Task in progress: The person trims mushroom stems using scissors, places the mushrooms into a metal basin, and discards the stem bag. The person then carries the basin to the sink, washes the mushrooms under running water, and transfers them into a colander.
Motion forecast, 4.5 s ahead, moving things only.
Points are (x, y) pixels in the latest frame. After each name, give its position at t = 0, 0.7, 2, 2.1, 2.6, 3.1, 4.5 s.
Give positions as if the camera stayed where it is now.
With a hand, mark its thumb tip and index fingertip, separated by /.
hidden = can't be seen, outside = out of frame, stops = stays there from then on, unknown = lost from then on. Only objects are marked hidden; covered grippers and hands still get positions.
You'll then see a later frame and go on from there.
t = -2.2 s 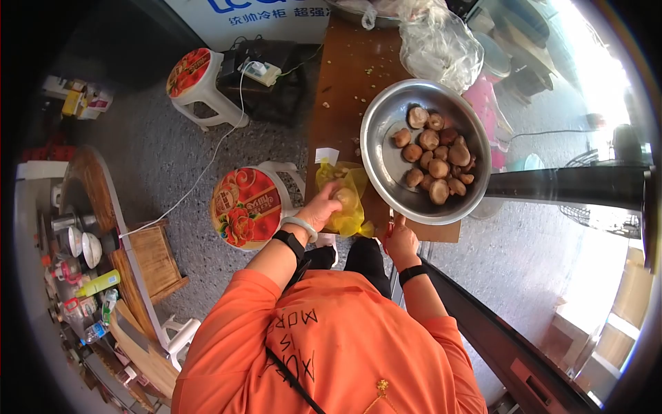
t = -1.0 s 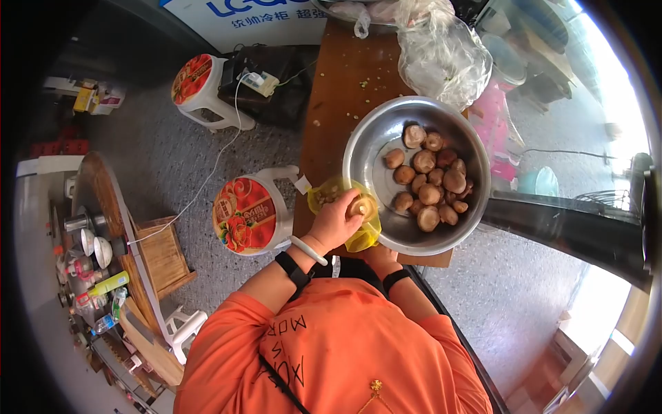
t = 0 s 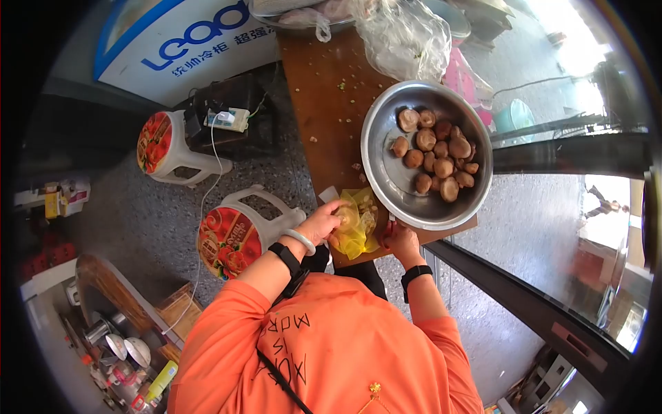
metal basin with bagged meat and white basket: (305, 13) (305, 13) (304, 12) (304, 10) (310, 1) outside outside
left hand: (345, 218)/(353, 204) (340, 213)/(347, 205) (334, 64)/(322, 41) (346, 68)/(340, 44) (323, 17)/(315, 4) (344, 12)/(339, 5) (408, 65)/(410, 63)
right hand: (386, 227)/(391, 226) (377, 234)/(374, 230) (377, 233)/(376, 230) (374, 231)/(374, 227) (375, 237)/(377, 229) (374, 232)/(377, 228) (361, 239)/(360, 242)

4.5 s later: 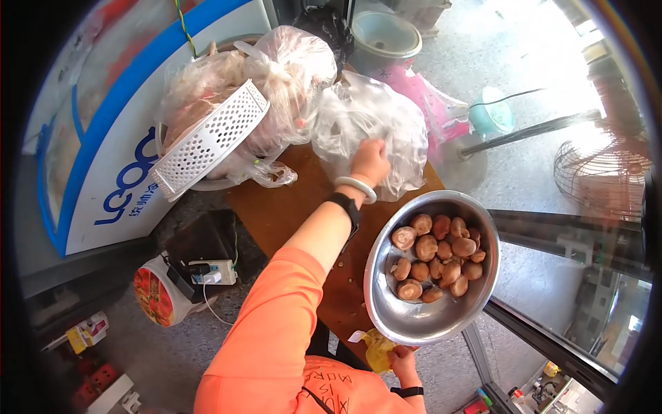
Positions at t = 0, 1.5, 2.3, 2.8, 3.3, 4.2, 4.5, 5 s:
large clear plastic bag: (372, 132) (389, 139) (389, 139) (392, 137) (368, 136) stops
green vegetable scraps: hidden (335, 235) (338, 235) (338, 235) (338, 235) (342, 232) (345, 245) (351, 266)
left hand: (381, 159)/(382, 154) (341, 208)/(333, 181) (246, 193)/(246, 192) (367, 185)/(371, 172) (324, 192)/(325, 181) (341, 264)/(336, 217) (377, 220)/(378, 185) (345, 289)/(341, 248)
right hand: (390, 353)/(390, 353) (389, 349)/(387, 340) (391, 345)/(390, 338) (390, 346)/(389, 340) (390, 347)/(389, 350) (388, 348)/(388, 341) (389, 350)/(387, 347) (393, 357)/(392, 360)

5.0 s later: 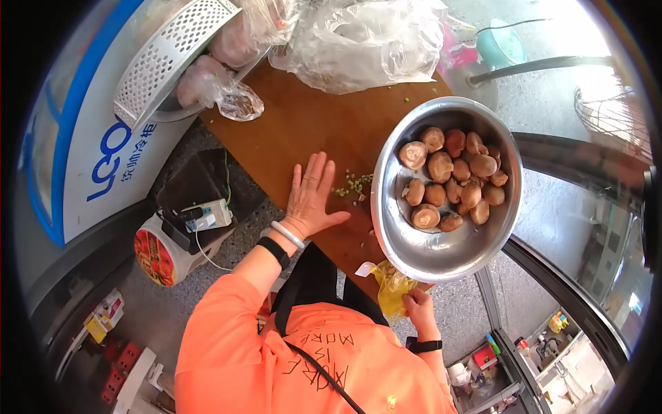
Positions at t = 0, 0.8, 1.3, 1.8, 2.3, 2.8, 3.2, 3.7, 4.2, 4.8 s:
yellow plastic bag of stems: (392, 288) (394, 290) (407, 305) (409, 313) (407, 312) (407, 312) (408, 312) (412, 316) (429, 328) (419, 321)
green vegetable scraps: (354, 185) hidden hidden hidden (330, 220) (296, 211) (320, 246) (357, 297) (386, 302) (413, 306)
left hand: (349, 214)/(340, 164) (378, 194)/(394, 173) (396, 253)/(397, 219) (361, 217)/(357, 209) (349, 213)/(295, 209) (301, 203)/(277, 206) (276, 210)/(282, 210) (361, 283)/(363, 289) (420, 296)/(420, 296) (334, 240)/(318, 243)
right hand: (407, 296)/(405, 300) (410, 301)/(407, 302) (430, 322)/(427, 325) (431, 338)/(428, 339) (430, 333)/(427, 336) (430, 334)/(426, 336) (430, 333)/(426, 336) (432, 336)/(428, 336) (448, 342)/(444, 343) (446, 337)/(443, 338)

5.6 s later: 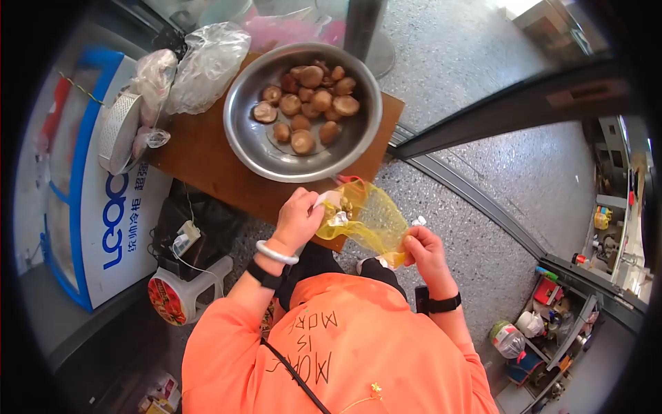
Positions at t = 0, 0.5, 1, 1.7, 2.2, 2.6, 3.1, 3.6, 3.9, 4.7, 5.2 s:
steel basin of mushrooms: (302, 112) (302, 112) (302, 112) (302, 112) (302, 112) (302, 112) (301, 111) (441, 199) (521, 178) (600, 152) (611, 157)
yellow plastic bag of stems: (362, 218) (464, 245) (499, 230) (412, 7) outside outside outside outside outside hidden hidden
left hand: (321, 207)/(319, 205) (505, 278)/(508, 272) (453, 179)/(446, 175) (479, 218)/(473, 222) (464, 211)/(466, 216) (368, 177)/(377, 179) (332, 151)/(341, 151) (442, 261)/(440, 265) (513, 219)/(511, 221) (595, 152)/(594, 152) (608, 153)/(608, 154)
right hand: (407, 238)/(404, 240) (497, 272)/(496, 266) (537, 227)/(536, 224) (501, 3)/outside (511, 109)/(507, 110) (519, 123)/(516, 123) (532, 184)/(530, 184) (548, 220)/(545, 219) (566, 217)/(564, 215) (589, 232)/(587, 233) (609, 217)/(608, 218)

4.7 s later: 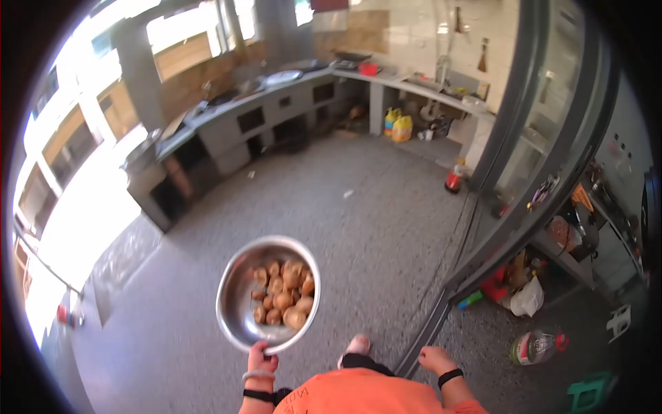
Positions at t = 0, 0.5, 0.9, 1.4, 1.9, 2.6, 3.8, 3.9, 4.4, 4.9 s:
steel basin of mushrooms: (268, 294) (294, 184) (368, 111) (387, 94) (410, 79) (417, 79) (421, 96) stops
long steel ladle: hidden hidden hidden (473, 104) (473, 104) (473, 104) (473, 104) (473, 104) (475, 106) (459, 93)
left hand: (265, 342)/(266, 341) (280, 215)/(281, 218) (355, 127)/(354, 128) (375, 101)/(375, 101) (399, 84)/(399, 84) (409, 79)/(409, 80) (405, 88)/(402, 90) (406, 85)/(404, 85) (422, 79)/(422, 80) (436, 82)/(436, 84)
right hand: (422, 355)/(423, 351) (408, 208)/(408, 208) (443, 176)/(444, 178) (440, 54)/(444, 48) (447, 43)/(449, 40) (445, 78)/(446, 76) (445, 88)/(446, 89) (459, 91)/(461, 91) (472, 103)/(472, 105) (458, 92)/(459, 94)

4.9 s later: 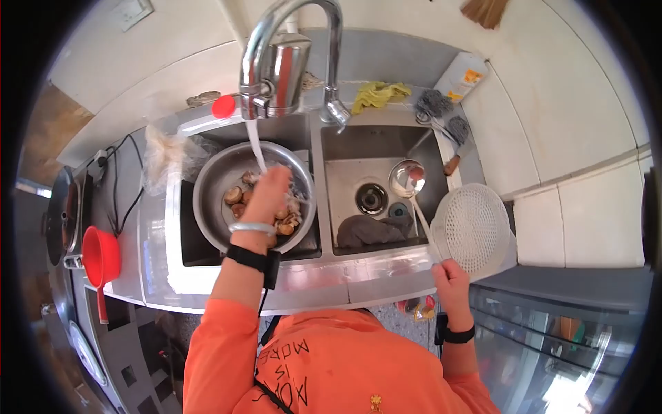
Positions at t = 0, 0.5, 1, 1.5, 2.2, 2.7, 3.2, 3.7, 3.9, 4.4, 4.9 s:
long steel ladle: (420, 211) (197, 217) (138, 247) (144, 267) stops
grey dishcloth: (370, 231) (356, 236) (371, 236) (375, 219) (390, 196) (389, 200) (387, 206) (386, 212) (342, 226) (231, 259) hidden
left hand: (286, 172)/(291, 179) (215, 242)/(225, 243) (152, 266)/(146, 264) (356, 233)/(352, 191) (384, 190)/(393, 191) (394, 182)/(391, 178) (427, 218)/(443, 207) (405, 242)/(409, 235) (400, 254)/(404, 249) (200, 283)/(200, 269) (134, 263)/(124, 253)
right hand: (435, 268)/(439, 275) (348, 238)/(350, 232) (346, 243)/(342, 234) (403, 217)/(403, 220) (404, 191)/(410, 179) (412, 177)/(405, 175) (402, 176)/(392, 171) (371, 188)/(376, 203) (371, 207)/(374, 213) (288, 260)/(287, 266) (294, 284)/(297, 282)

